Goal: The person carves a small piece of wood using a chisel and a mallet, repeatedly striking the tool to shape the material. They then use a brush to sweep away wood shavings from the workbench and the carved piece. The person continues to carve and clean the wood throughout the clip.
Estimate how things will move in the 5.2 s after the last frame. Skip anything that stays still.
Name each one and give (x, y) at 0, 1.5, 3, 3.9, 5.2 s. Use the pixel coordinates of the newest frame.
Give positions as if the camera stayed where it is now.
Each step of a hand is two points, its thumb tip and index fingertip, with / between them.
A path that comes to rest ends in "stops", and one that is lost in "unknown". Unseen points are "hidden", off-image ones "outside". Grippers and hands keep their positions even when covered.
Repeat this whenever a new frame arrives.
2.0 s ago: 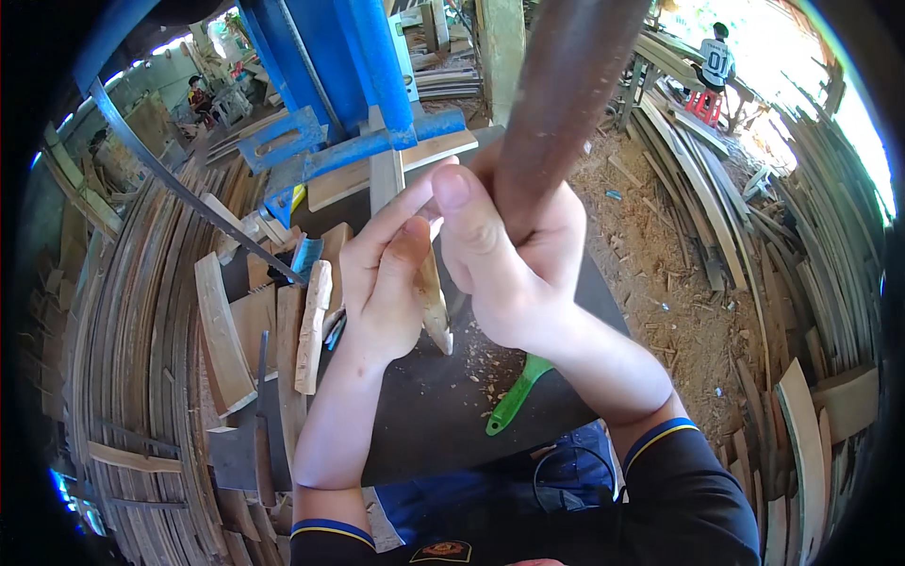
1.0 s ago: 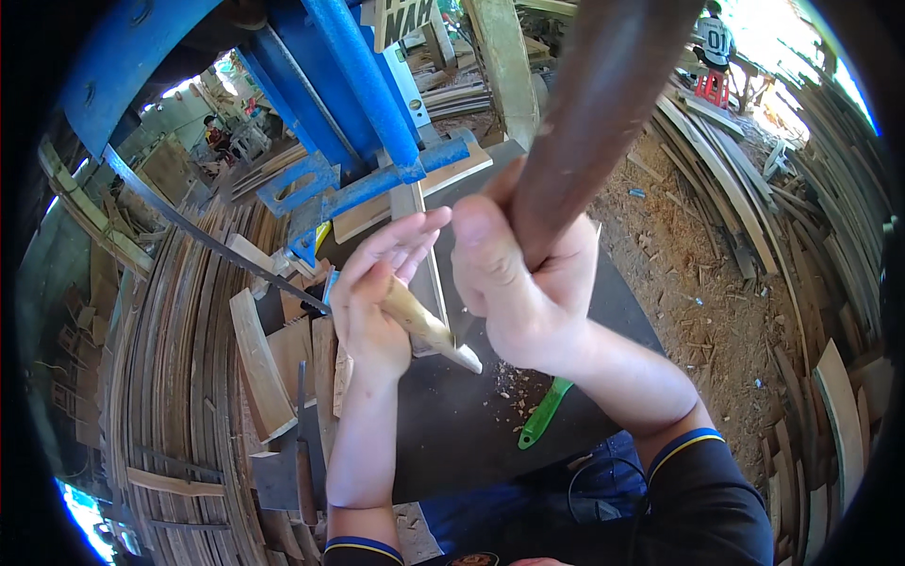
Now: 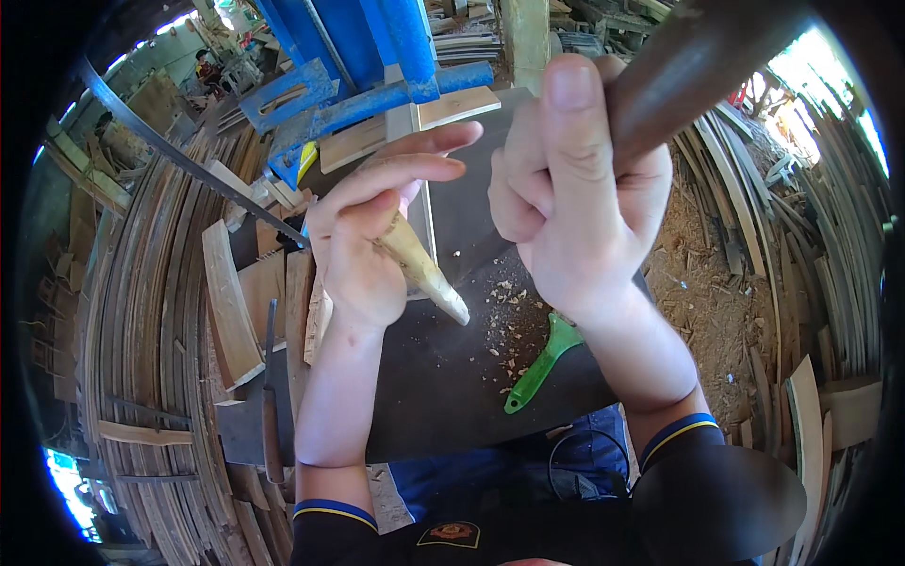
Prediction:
tapered carved wood piece: (413, 260) (421, 254) (424, 243) (416, 241) hidden
long chisel with brown wooden handle: (619, 149) (520, 172) (519, 169) (541, 191) (536, 168)
left hand: (385, 203)/(451, 160) (401, 192)/(428, 98) (390, 159)/(429, 111) (382, 159)/(416, 108) (430, 175)/(445, 114)
right hand: (554, 76)/(549, 126) (454, 165)/(450, 161) (469, 161)/(462, 185) (518, 118)/(507, 182) (487, 149)/(476, 157)

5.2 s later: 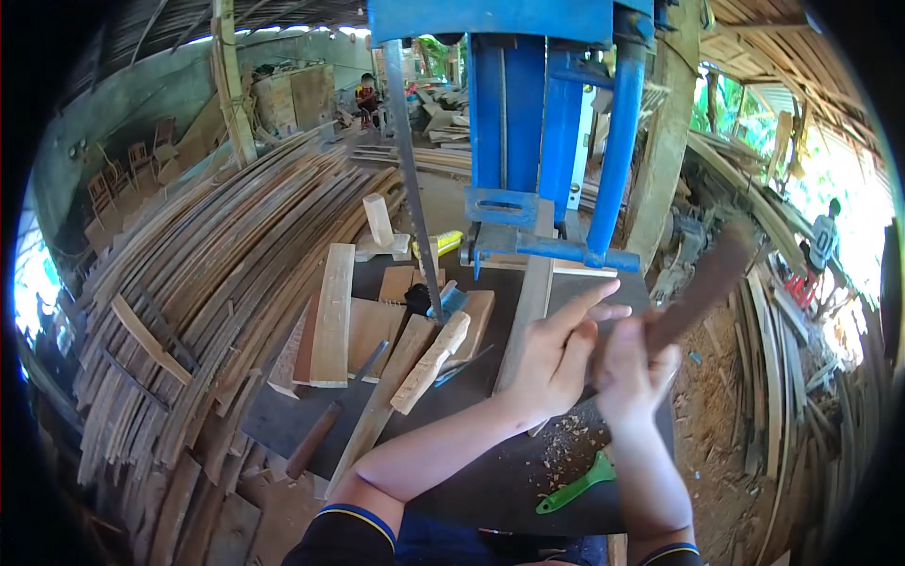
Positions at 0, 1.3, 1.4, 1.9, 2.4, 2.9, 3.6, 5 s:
tapered carved wood piece: hidden hidden hidden hidden hidden (516, 285) hidden (561, 294)
long chisel with brown wooden handle: (643, 342) (692, 333) (676, 321) (659, 364) (682, 375) (685, 389) (606, 359) (606, 359)
left hand: (580, 322)/(602, 285) (600, 316)/(619, 278) (605, 322)/(627, 291) (580, 302)/(610, 276) (556, 280)/(594, 261) (535, 276)/(536, 235) (513, 263)/(522, 230) (572, 292)/(585, 259)
right hand: (627, 323)/(616, 324) (694, 298)/(665, 321) (672, 292)/(642, 314) (683, 319)/(655, 344) (720, 348)/(689, 356) (712, 374)/(704, 372) (630, 396)/(610, 383) (630, 337)/(625, 332)

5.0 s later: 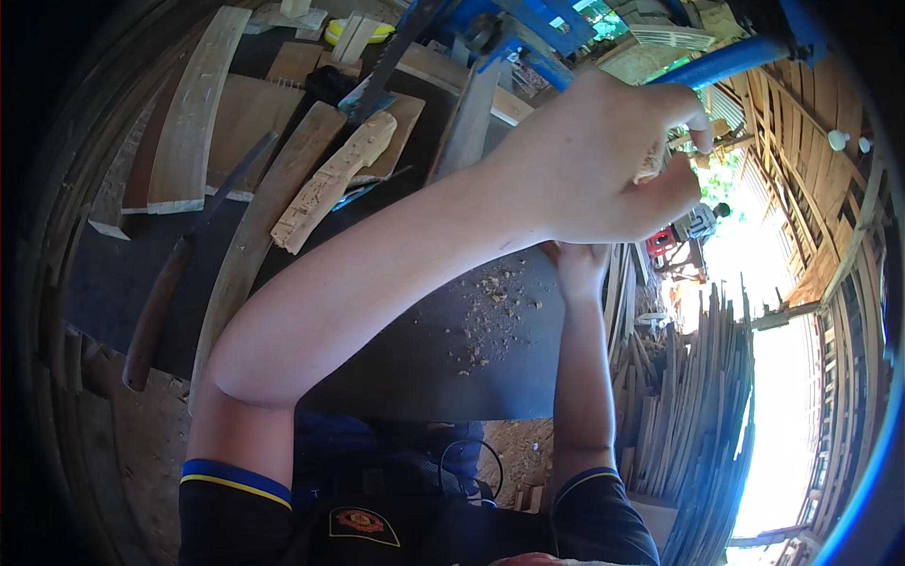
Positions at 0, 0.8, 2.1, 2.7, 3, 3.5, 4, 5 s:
tapered carved wood piece: (648, 163) (634, 171) (604, 127) (603, 164) (585, 171) hidden hidden (524, 243)
green-handled brush: hidden (578, 264) (562, 270) (595, 401) (584, 402) (575, 401) (579, 401) (554, 395)
left hand: (682, 176)/(690, 150) (678, 173)/(693, 164) (697, 137)/(686, 140) (663, 150)/(665, 157) (637, 164)/(639, 166) (624, 257)/(646, 268) (632, 274)/(648, 281) (572, 172)/(586, 158)
right hand: (577, 219)/(570, 211) (581, 255)/(592, 253) (566, 249)/(572, 245) (615, 399)/(614, 395) (580, 394)/(582, 390) (570, 387)/(576, 385) (570, 387)/(574, 386) (545, 381)/(561, 380)

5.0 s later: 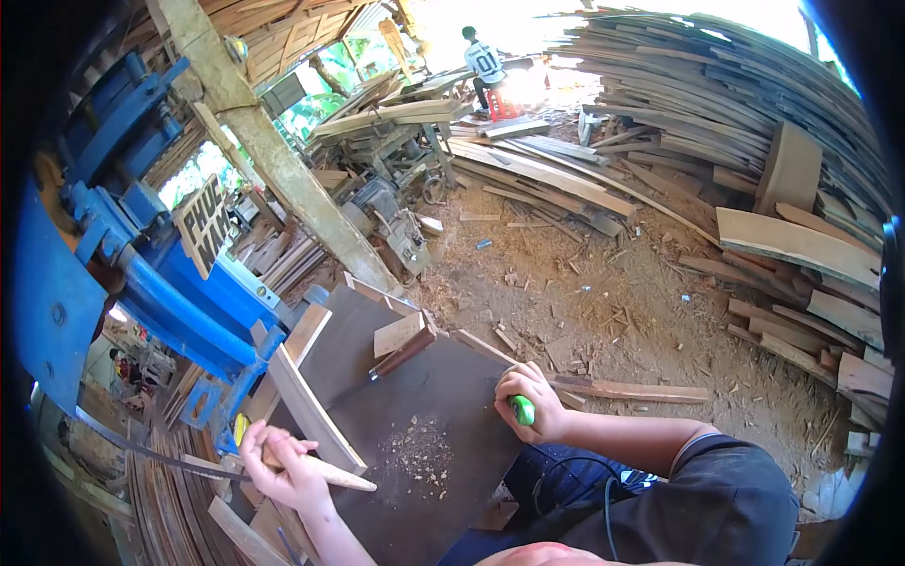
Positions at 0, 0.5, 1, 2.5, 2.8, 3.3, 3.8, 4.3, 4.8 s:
tapered carved wood piece: (320, 470) (310, 450) (290, 440) (258, 426) (251, 428) (284, 413) (275, 419) (280, 426) (289, 432)
green-handled brush: (520, 406) (521, 407) (543, 398) (368, 410) (360, 432) (369, 404) (401, 369) (445, 365) (396, 430)
long grey wooden plank: (308, 403) (308, 403) (308, 403) hidden hidden (292, 438) hidden hidden hidden
long pale wooden plank: hidden hidden hidden (319, 473) (314, 482) (296, 437) (319, 459) (318, 452) (312, 432)
left hand: (275, 433)/(266, 418) (285, 418)/(296, 427) (293, 421)/(297, 421) (258, 415)/(267, 419) (251, 413)/(263, 422) (286, 405)/(294, 411) (279, 408)/(289, 416) stops
right hand: (505, 409)/(503, 398) (507, 408)/(504, 398) (521, 398)/(518, 391) (348, 397)/(362, 394) (339, 416)/(352, 413) (354, 407)/(359, 396) (384, 370)/(386, 357) (424, 359)/(431, 344) (393, 426)/(388, 412)

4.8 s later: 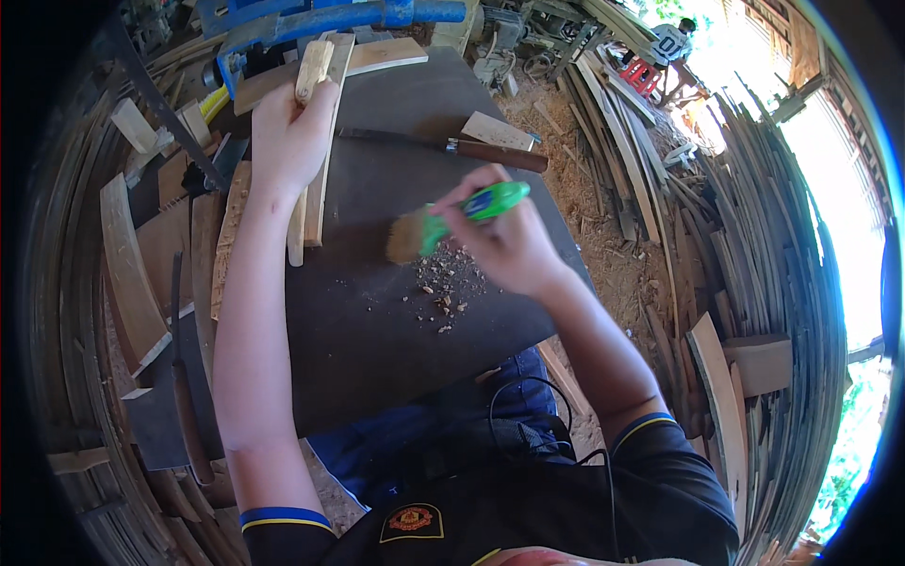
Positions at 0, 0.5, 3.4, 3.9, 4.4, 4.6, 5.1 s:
tapered carved wood piece: (304, 127) (308, 119) hidden (72, 374) (101, 293) (92, 252) (109, 229)
green-handled brush: (455, 219) (621, 253) (401, 384) (494, 334) (629, 338) (537, 380) (616, 346)
right hand: (455, 214)/(468, 194) (628, 240)/(629, 236) (443, 415)/(436, 412) (518, 391)/(516, 385) (620, 347)/(619, 361) (538, 414)/(547, 416) (603, 362)/(606, 375)

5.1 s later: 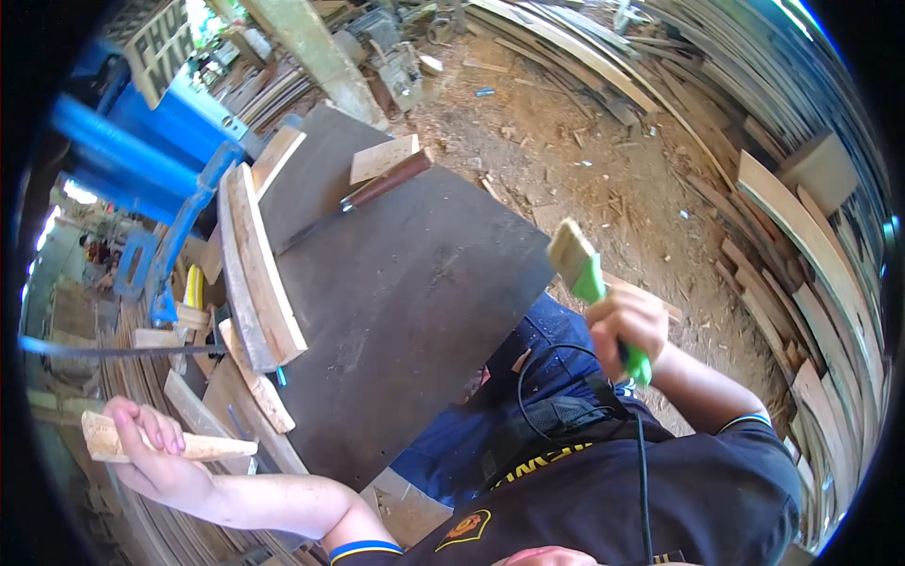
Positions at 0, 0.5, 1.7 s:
tapered carved wood piece: (163, 443) (160, 497) (153, 506)
green-handled brush: (600, 297) (436, 434) (466, 356)
left hand: (112, 409)/(131, 406) (108, 489)/(123, 477) (112, 497)/(120, 477)
right hand: (591, 322)/(602, 334) (456, 455)/(451, 450) (486, 382)/(462, 382)

